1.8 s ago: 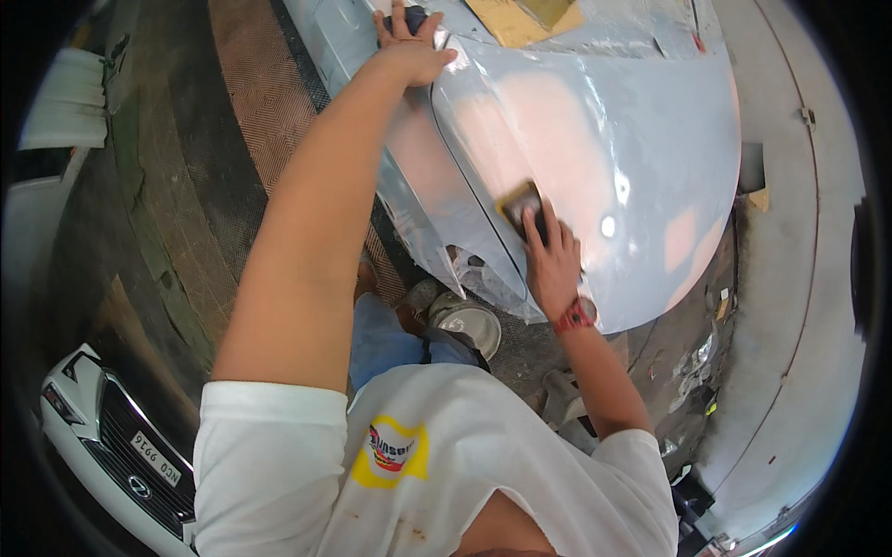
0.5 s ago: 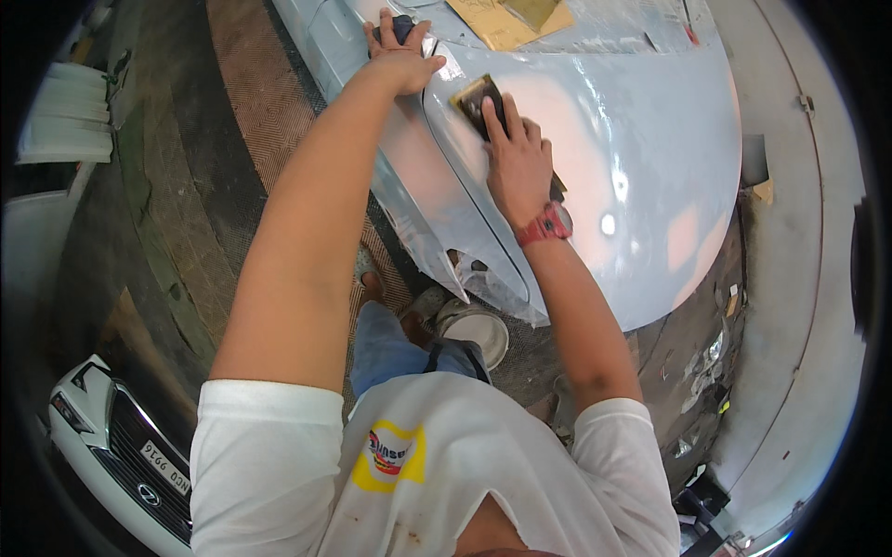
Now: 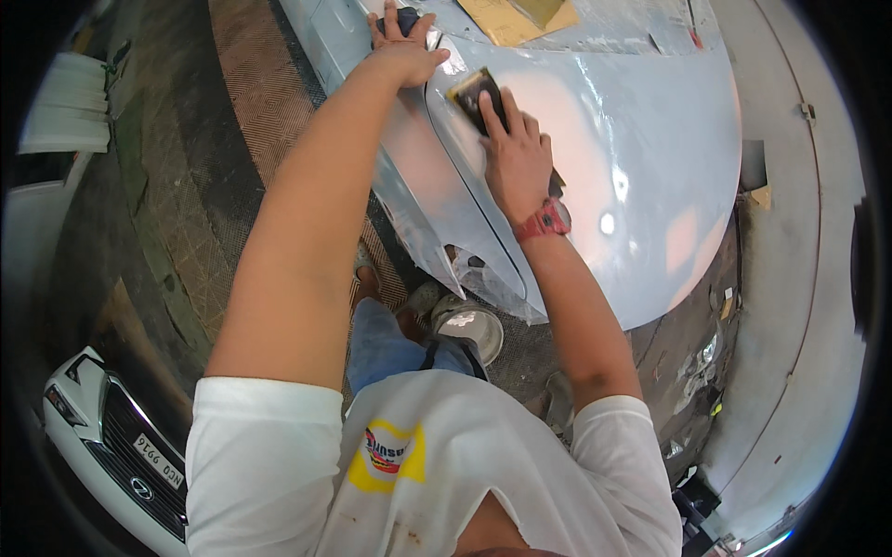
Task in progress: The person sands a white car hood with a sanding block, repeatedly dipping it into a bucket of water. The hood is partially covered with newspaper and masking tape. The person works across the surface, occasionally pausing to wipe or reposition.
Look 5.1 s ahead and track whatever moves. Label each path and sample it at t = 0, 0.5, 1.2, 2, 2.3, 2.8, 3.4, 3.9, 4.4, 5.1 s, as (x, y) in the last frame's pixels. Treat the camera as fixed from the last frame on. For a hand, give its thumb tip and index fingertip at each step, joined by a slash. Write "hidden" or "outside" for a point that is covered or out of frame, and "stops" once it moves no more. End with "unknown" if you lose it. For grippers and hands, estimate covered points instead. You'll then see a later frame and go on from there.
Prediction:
black sanding block with sandpaper: (505, 135) (501, 133) (501, 134) (502, 217) (493, 179) (494, 151) (505, 213) (508, 221) (516, 237) (501, 190)
dark blue cloth: (403, 22) (406, 22) (405, 21) (485, 79) (440, 8) (434, 7) stops
left hand: (439, 53)/(422, 15) (440, 51)/(424, 12) (439, 45)/(432, 12) (510, 97)/(487, 86) (453, 27)/(460, 5) (450, 17)/outside stops
right hand: (501, 151)/(487, 107) (496, 147)/(481, 105) (470, 135)/(473, 98) (473, 209)/(475, 172) (461, 173)/(462, 138) (458, 140)/(458, 106) (474, 209)/(476, 171) (478, 216)/(486, 176) (489, 236)/(491, 198) (471, 183)/(478, 142)

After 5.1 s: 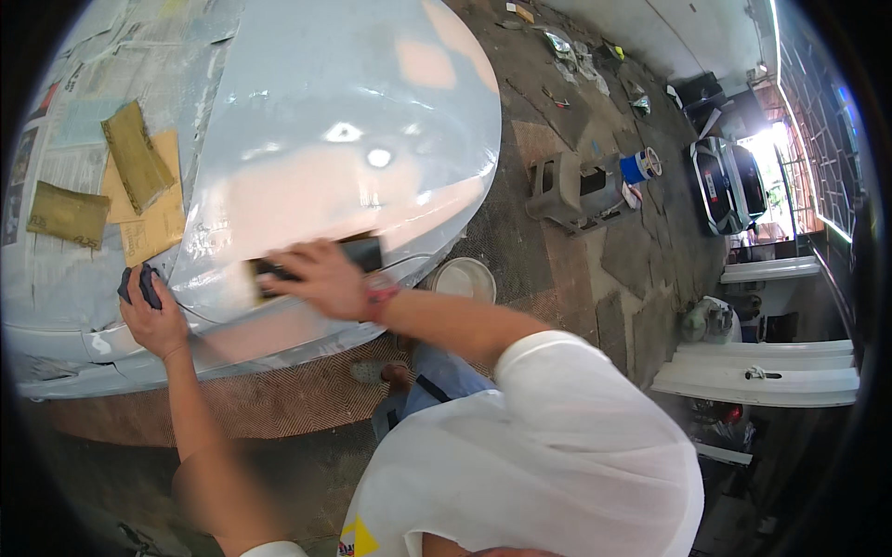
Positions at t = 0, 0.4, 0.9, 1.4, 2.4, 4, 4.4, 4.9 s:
black sanding block with sandpaper: (316, 266) (374, 268) (358, 261) (362, 259) (352, 255) (282, 255) (356, 264) (364, 261)
right hand: (304, 291)/(267, 280) (364, 282)/(328, 278) (355, 274)/(317, 279) (357, 274)/(322, 276) (346, 274)/(310, 272) (301, 271)/(258, 271) (354, 281)/(308, 289) (359, 285)/(312, 288)

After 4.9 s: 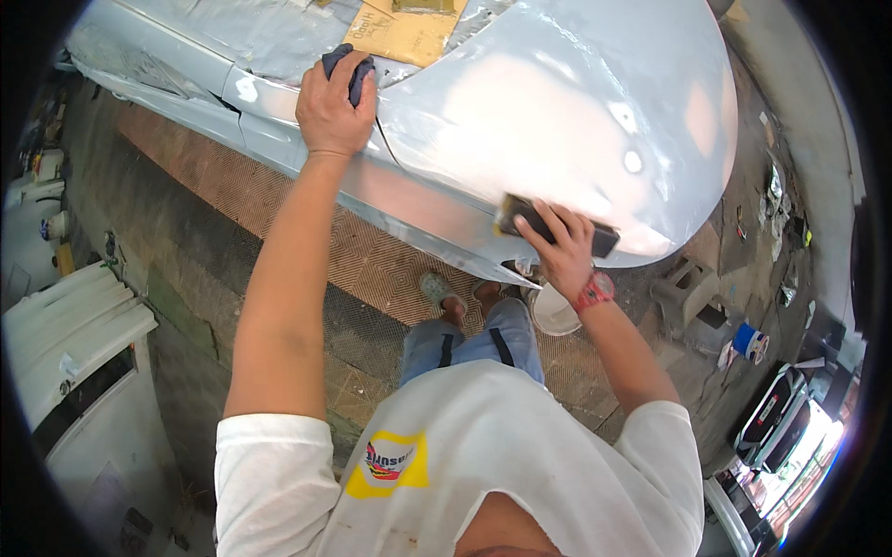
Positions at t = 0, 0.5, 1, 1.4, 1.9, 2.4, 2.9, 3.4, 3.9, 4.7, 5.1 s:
black sanding block with sandpaper: (559, 227) (556, 219) (462, 158) (475, 161) (464, 132) (526, 157) (504, 146) (492, 145) (579, 166) (581, 140) (560, 168)
dark blue cloth: (348, 71) (334, 76) (333, 74) (363, 72) (536, 108) (509, 452) (491, 446) (474, 440) (541, 313) (521, 277) (593, 336)
left hand: (367, 74)/(361, 53) (354, 78)/(348, 57) (353, 78)/(348, 58) (393, 87)/(395, 56) (481, 179)/(517, 165) (528, 191)/(568, 196) (507, 176)/(543, 174) (499, 175)/(537, 175) (569, 183)/(606, 183) (557, 165)/(586, 148) (549, 189)/(593, 186)
right hand: (535, 239)/(504, 209) (535, 238)/(513, 208) (424, 170)/(396, 139) (436, 173)/(469, 125) (557, 103)/(538, 124) (521, 444)/(511, 436) (415, 448)/(401, 453) (485, 432)/(472, 432) (539, 314)/(549, 311) (524, 271)/(523, 274) (610, 344)/(605, 328)

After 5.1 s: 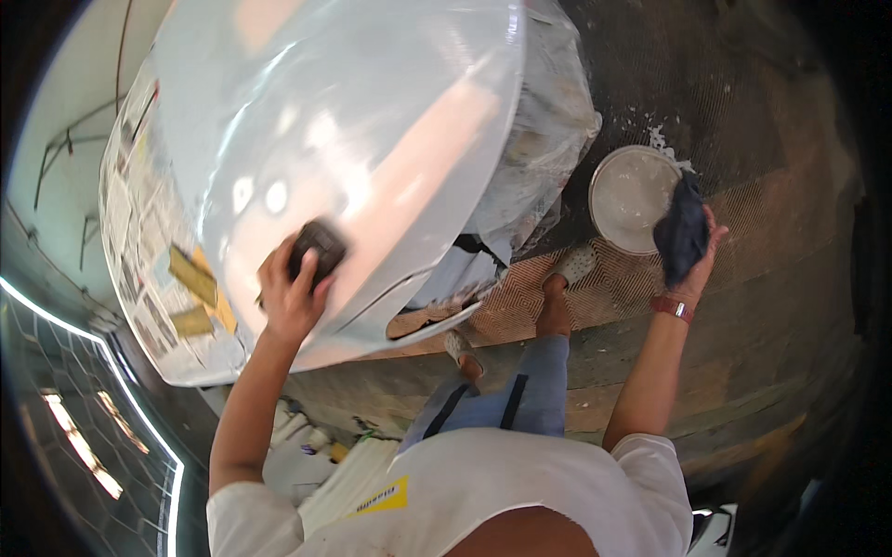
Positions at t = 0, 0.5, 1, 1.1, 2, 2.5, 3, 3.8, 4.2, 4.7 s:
black sanding block with sandpaper: (307, 260) (315, 294) (388, 447) (400, 457) (377, 465) (415, 488) (409, 456) (373, 383) (390, 381) (382, 384)
dark blue cloth: (682, 230) (410, 116) (262, 286) (257, 308) (414, 142) (453, 54) (258, 226) (258, 332) stops
left hand: (328, 275)/(313, 248) (340, 305)/(319, 283) (389, 445)/(381, 437) (402, 454)/(396, 448) (381, 462)/(370, 460) (417, 481)/(410, 482) (407, 452)/(404, 451) (369, 384)/(367, 378) (383, 381)/(385, 377) (374, 378)/(377, 375)
right hand: (712, 219)/(694, 197) (396, 108)/(423, 50) (277, 304)/(260, 287) (274, 326)/(256, 310) (419, 168)/(416, 125) (425, 80)/(437, 39) (264, 252)/(250, 225) (269, 340)/(255, 326) stops

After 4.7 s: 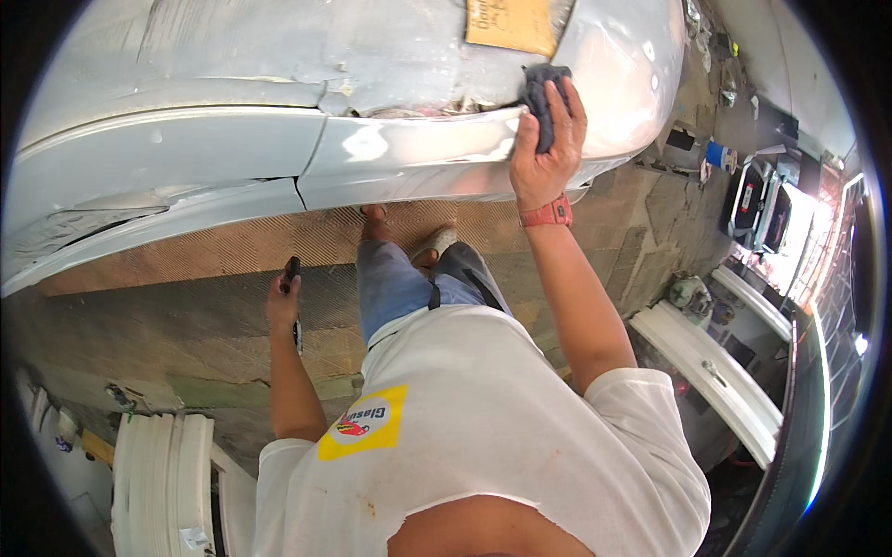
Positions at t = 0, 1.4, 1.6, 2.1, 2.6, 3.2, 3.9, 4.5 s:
black sanding block with sandpaper: (291, 290) (568, 304) (531, 323) hidden hidden (517, 363) (610, 123) (599, 135)
dark blue cloth: (545, 100) (574, 290) (565, 294) (467, 254) (461, 282) (559, 236) (611, 21) (604, 7)
left hand: (297, 275)/(281, 276) (593, 303)/(587, 282) (576, 323)/(579, 301) (476, 323)/(506, 287) (456, 360)/(503, 310) (564, 285)/(584, 234) (605, 35)/(632, 21) (605, 18)/(624, 6)
right hand: (524, 112)/(544, 84) (559, 315)/(573, 298) (525, 329)/(533, 324) (434, 450)/(431, 456) (430, 461)/(425, 467) (532, 345)/(527, 344) (607, 108)/(629, 120) (626, 119)/(643, 126)

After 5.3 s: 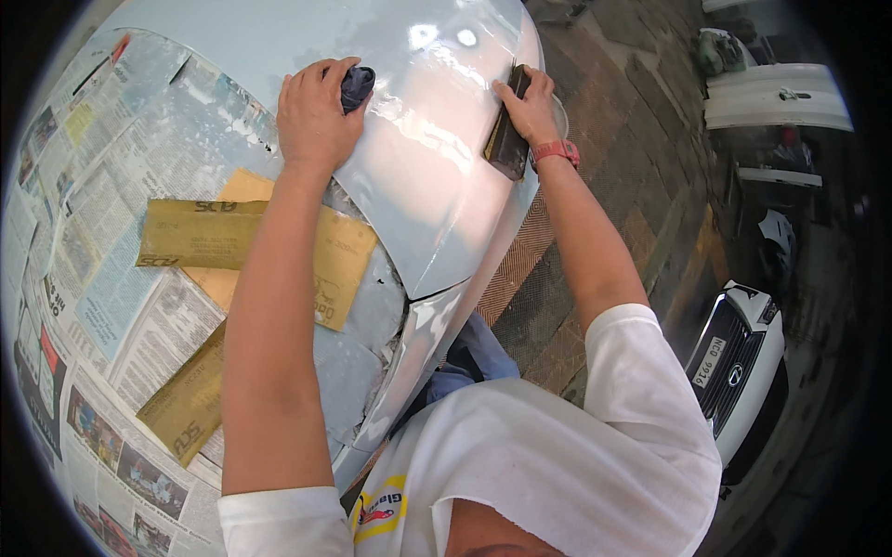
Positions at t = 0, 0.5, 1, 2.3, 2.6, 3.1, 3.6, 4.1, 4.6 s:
black sanding block with sandpaper: (511, 123) (487, 162) (508, 110) (472, 198) (503, 155) (503, 164) (486, 173) (480, 155) (465, 179)
right hand: (499, 90)/(527, 72) (483, 128)/(506, 95) (500, 78)/(516, 57) (472, 153)/(489, 113) (491, 122)/(510, 89) (494, 131)/(514, 100) (482, 131)/(501, 99) (474, 115)/(489, 80) (457, 140)/(472, 99)

